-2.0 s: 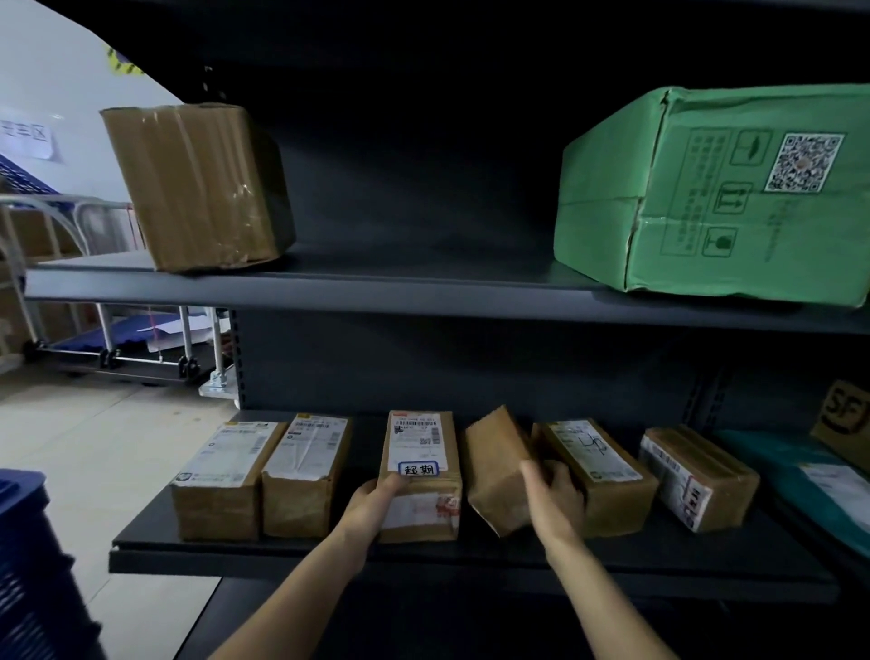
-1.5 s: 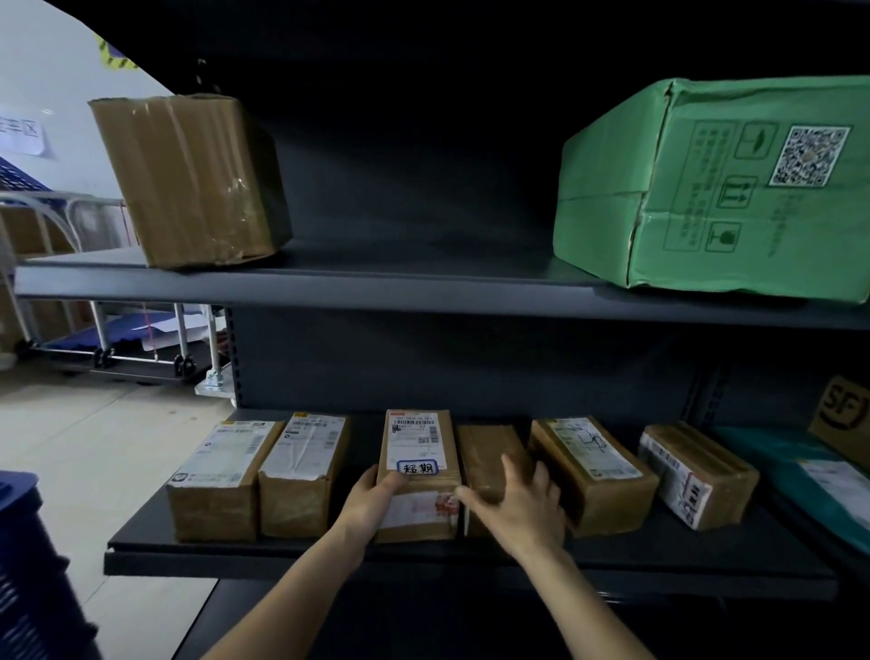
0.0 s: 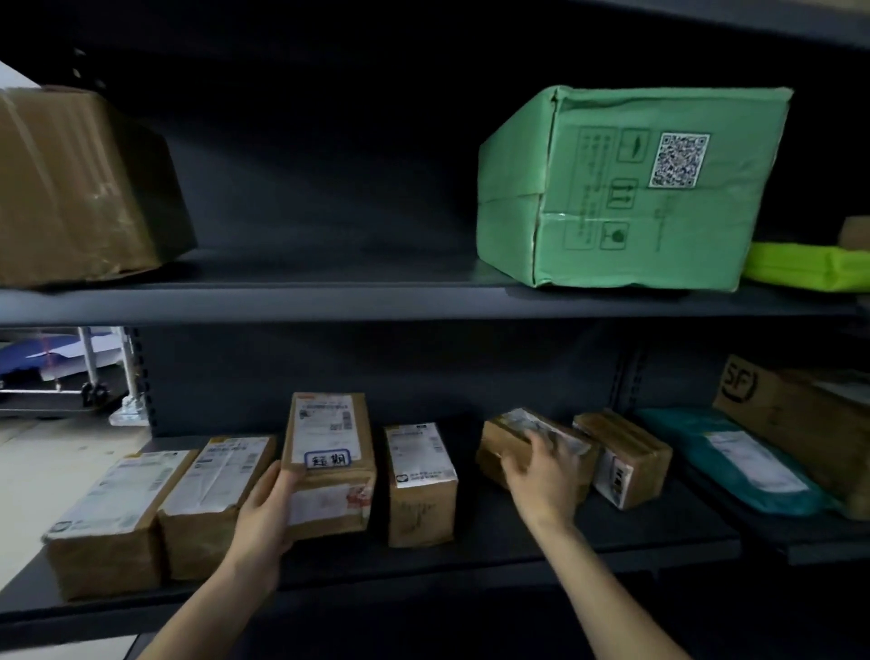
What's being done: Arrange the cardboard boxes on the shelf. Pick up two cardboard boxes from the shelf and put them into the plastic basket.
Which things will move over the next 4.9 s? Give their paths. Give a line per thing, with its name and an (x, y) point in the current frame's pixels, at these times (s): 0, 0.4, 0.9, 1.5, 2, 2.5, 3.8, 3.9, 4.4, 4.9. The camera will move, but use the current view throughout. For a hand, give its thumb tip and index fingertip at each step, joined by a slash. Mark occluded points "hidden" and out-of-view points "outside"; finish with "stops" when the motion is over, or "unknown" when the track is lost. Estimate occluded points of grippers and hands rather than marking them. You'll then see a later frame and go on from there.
cardboard box with blue-bordered sticker: (329, 460) (359, 427) (360, 435) (319, 426) (486, 469) (592, 483) (612, 483) (611, 482) (631, 460) (502, 356)
cardboard box with scribbled label: (536, 453) (535, 460) (493, 454) (460, 473) (449, 464) stops
small cardboard box with red-bordered sticker: (623, 457) (623, 457) (623, 457) (623, 457) (623, 457) (623, 457) (639, 476) (641, 477) (680, 476) (576, 407)
left hand: (303, 460)/(296, 458) (316, 428)/(329, 428) (326, 436)/(337, 437) (279, 435)/(300, 429) (445, 473)/(455, 452) (574, 490)/(535, 475) (612, 503)/(588, 485) (606, 505)/(592, 488) (671, 513)/(601, 493) (707, 448)/(453, 470)
right hand: (507, 449)/(529, 427) (533, 477)/(552, 439) (474, 478)/(493, 447) (450, 478)/(465, 460) (557, 517)/(585, 484) (663, 497)/(677, 471) (664, 474)/(652, 463) (664, 478)/(651, 467) (718, 492)/(704, 462) (644, 395)/(622, 375)

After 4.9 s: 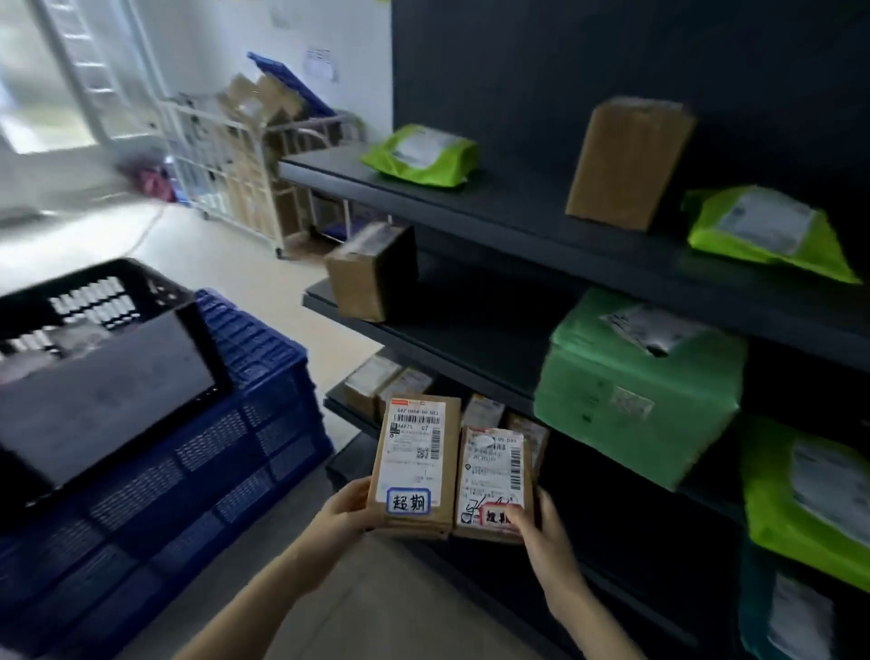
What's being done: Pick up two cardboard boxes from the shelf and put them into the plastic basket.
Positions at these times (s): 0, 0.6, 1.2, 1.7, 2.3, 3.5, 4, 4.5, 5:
cardboard box with blue-bordered sticker: (415, 464) (14, 352) outside outside outside outside (35, 354) (51, 370) (51, 354)
small cardboard box with red-bordered sticker: (495, 483) (191, 356) (30, 322) (66, 282) (94, 280) (115, 314) stops
left hand: (398, 517)/(396, 481) (17, 418)/(23, 395) outside outside outside outside outside (16, 387)/(4, 390) (46, 310)/(28, 314)
right hand: (503, 501)/(511, 486) (194, 375)/(207, 348) (17, 332)/(43, 307) (63, 280)/(80, 264) (89, 269)/(106, 265) (110, 299)/(120, 297) (77, 345)/(83, 348) (90, 356)/(102, 359) (114, 296)/(127, 293)

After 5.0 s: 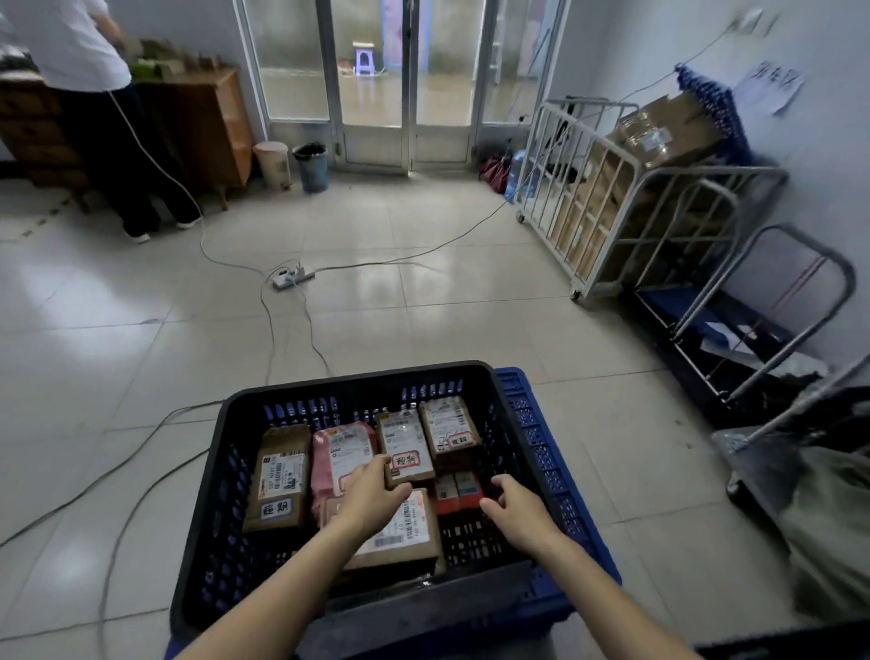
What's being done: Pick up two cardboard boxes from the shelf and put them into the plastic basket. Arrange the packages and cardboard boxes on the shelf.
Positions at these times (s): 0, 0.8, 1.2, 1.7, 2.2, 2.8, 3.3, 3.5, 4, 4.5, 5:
left hand: (409, 481)/(390, 455) outside/(612, 601) outside unknown
right hand: (480, 493)/(489, 473) outside outside unknown

